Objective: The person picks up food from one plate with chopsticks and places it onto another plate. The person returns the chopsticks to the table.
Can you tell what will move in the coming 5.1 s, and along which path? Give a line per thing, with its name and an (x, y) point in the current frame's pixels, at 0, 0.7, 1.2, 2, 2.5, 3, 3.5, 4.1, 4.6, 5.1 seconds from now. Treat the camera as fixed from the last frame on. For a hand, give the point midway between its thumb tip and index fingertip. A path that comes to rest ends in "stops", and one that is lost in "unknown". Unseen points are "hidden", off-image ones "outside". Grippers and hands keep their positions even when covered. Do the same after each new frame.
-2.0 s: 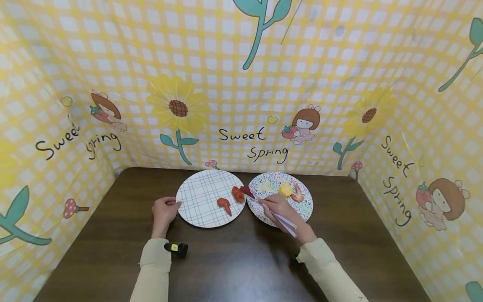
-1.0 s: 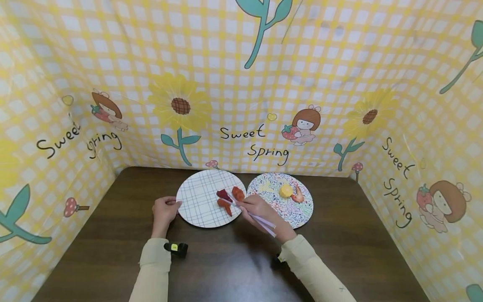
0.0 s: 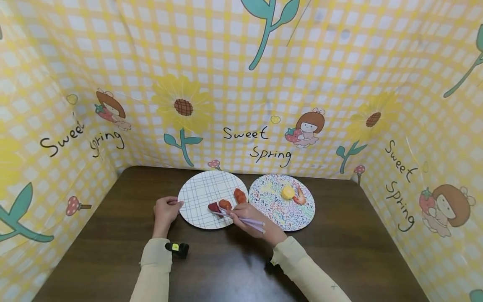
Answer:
purple chopsticks: (239, 219) (245, 216) (264, 208) (294, 203) (305, 208) (305, 206) (301, 210) stops
right hand: (223, 217) (225, 213) (242, 204) (276, 196) (287, 200) stops

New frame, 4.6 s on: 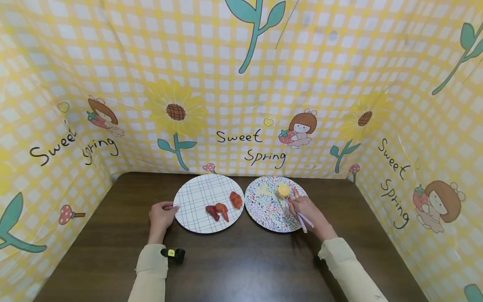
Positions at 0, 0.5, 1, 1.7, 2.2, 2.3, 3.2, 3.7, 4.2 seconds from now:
purple chopsticks: (297, 212) (297, 212) (293, 213) (282, 209) (276, 206) (274, 205) (263, 205) (256, 208) (248, 208)
yellow corn piece: (283, 190) (282, 189) (278, 187) (267, 183) (259, 182) (258, 182) (245, 185) (237, 187) (230, 190)
right hand: (281, 202) (281, 203) (276, 202) (265, 198) (259, 196) (258, 197) (248, 201) (241, 202) (232, 203)

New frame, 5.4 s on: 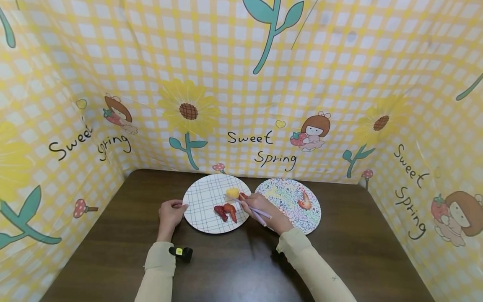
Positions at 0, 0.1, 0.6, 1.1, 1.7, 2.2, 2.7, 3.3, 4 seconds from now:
purple chopsticks: (250, 209) (250, 209) (250, 213) (250, 212) (265, 214) (290, 213) (316, 215) (334, 216) (332, 213)
right hand: (235, 205) (234, 204) (235, 208) (235, 209) (248, 211) (275, 212) (300, 213) (317, 213) (313, 208)

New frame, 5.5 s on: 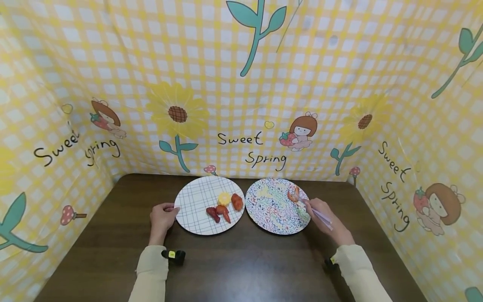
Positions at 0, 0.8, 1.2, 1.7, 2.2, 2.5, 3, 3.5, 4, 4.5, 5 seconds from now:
purple chopsticks: (312, 211) (314, 205) (310, 211) (307, 218) (301, 220) (300, 225) (298, 224) (290, 215) (288, 211) (287, 208) hidden
orange and white shrimp: (294, 195) (292, 193) (292, 194) (287, 198) (284, 199) (280, 203) (271, 208) (269, 198) (269, 198) (273, 194) hidden
right hand: (297, 206) (297, 199) (292, 200) (287, 207) (284, 207) (281, 213) (279, 217) (273, 207) stops

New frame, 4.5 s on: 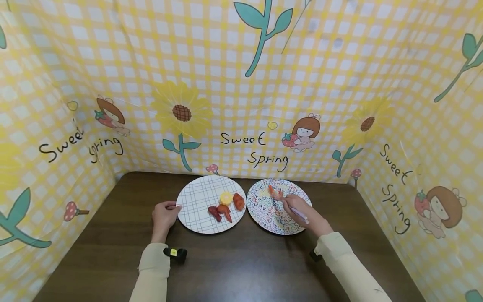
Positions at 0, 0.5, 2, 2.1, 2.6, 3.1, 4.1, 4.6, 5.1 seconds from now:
purple chopsticks: (289, 208) hidden (290, 207) (289, 206) (283, 206) (276, 203) (261, 203) (249, 201) (239, 198)
orange and white shrimp: (275, 194) hidden (273, 184) (272, 184) (266, 183) (257, 182) (241, 183) (232, 184) (223, 185)

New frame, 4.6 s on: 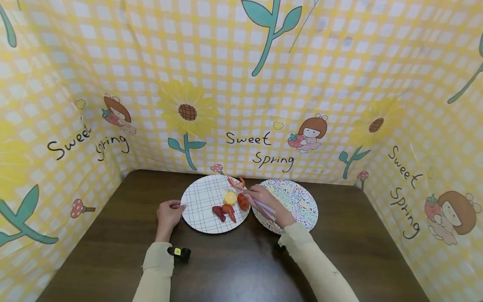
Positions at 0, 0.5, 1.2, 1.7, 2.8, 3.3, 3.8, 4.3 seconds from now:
purple chopsticks: (254, 201) (243, 199) (236, 199) (234, 199) (286, 194) (319, 196) (329, 207) (329, 208)
orange and white shrimp: (237, 184) (228, 185) (220, 189) stops
right hand: (237, 193) (227, 193) (220, 196) (219, 196) (264, 182) (312, 200) (321, 214) (321, 215)

